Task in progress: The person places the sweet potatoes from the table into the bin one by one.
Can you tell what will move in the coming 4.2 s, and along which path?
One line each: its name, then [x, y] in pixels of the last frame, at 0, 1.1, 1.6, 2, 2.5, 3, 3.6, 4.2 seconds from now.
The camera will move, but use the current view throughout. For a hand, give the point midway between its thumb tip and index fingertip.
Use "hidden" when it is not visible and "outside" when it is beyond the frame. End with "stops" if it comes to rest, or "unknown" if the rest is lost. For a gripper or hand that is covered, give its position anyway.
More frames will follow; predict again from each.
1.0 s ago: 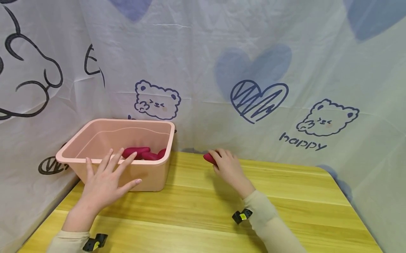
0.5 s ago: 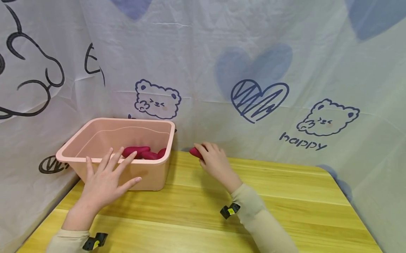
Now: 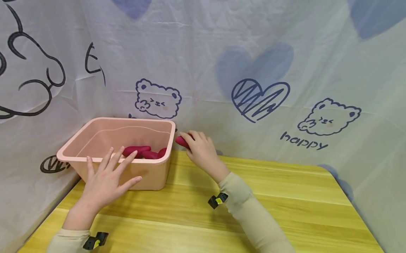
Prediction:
purple-red sweet potato: [183, 141] [146, 130] [142, 133] [144, 134] [144, 134] [147, 154] stops
right hand: [183, 140] [148, 129] [143, 131] [145, 132] [145, 132] [145, 132] [150, 133] [158, 137]

